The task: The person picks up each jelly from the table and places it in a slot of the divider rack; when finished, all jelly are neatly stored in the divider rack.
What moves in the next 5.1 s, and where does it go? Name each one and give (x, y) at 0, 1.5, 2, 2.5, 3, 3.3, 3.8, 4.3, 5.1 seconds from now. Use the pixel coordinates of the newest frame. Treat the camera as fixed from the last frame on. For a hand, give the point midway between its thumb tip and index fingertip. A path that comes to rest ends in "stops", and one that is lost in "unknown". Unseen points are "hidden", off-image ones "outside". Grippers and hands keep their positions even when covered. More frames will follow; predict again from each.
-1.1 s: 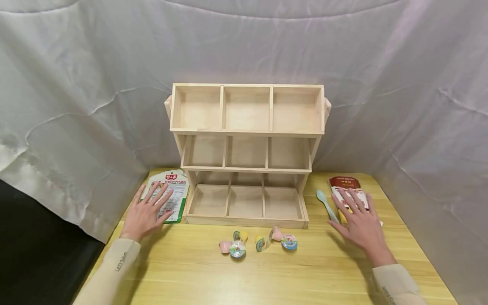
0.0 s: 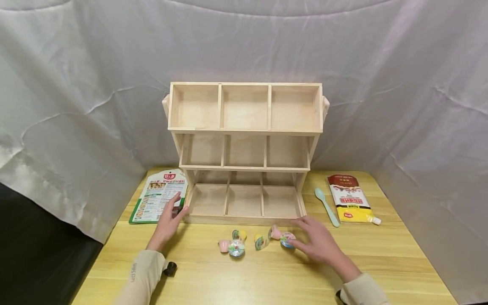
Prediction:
pink jelly cup with blue lid: (287, 241) (289, 241) (288, 241) (287, 232) (269, 218) (256, 209) (233, 195) (217, 190) (205, 193)
right hand: (289, 230) (285, 239) (285, 239) (285, 230) (267, 216) (252, 208) (230, 194) (214, 189) (202, 192)

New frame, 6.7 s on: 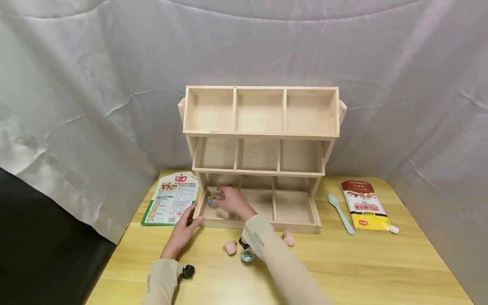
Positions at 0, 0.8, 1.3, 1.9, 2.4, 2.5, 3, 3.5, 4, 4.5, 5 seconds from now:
pink jelly cup: (288, 239) (288, 239) (288, 239) (286, 241) (286, 241) (286, 241) (285, 235) (275, 225) (255, 214) (236, 210) (224, 209)
right hand: (215, 195) (254, 216) (285, 229) (284, 237) (284, 237) (284, 238) (283, 231) (272, 222) (254, 213) (236, 209) (224, 209)

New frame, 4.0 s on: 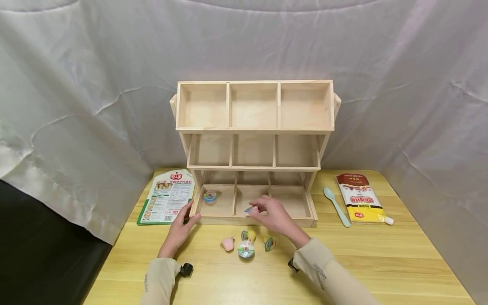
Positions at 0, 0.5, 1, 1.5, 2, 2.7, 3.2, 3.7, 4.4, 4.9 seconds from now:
pink jelly cup: (252, 211) (233, 207) (221, 206) (217, 204) (214, 205) stops
right hand: (251, 209) (233, 206) (221, 207) (215, 207) (213, 207) stops

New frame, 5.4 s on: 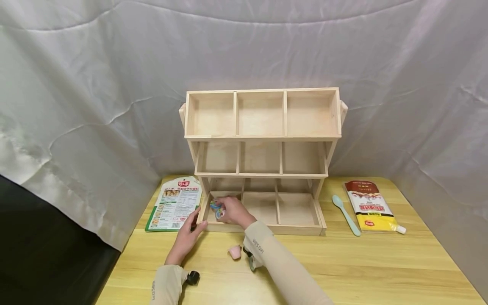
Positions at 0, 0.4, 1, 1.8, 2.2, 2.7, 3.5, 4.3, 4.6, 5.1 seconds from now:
right hand: (217, 214) (217, 213) (217, 213) (247, 210) (274, 221) (277, 239) (275, 249) stops

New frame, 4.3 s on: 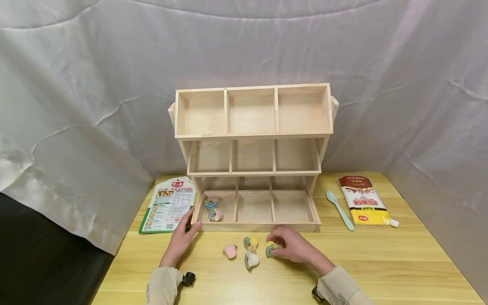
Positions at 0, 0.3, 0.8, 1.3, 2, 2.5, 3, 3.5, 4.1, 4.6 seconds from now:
yellow jelly cup: (272, 249) (271, 249) (271, 249) (271, 248) (271, 245) (269, 237) (269, 229) stops
right hand: (270, 248) (270, 247) (270, 247) (270, 245) (270, 243) (268, 236) (267, 229) stops

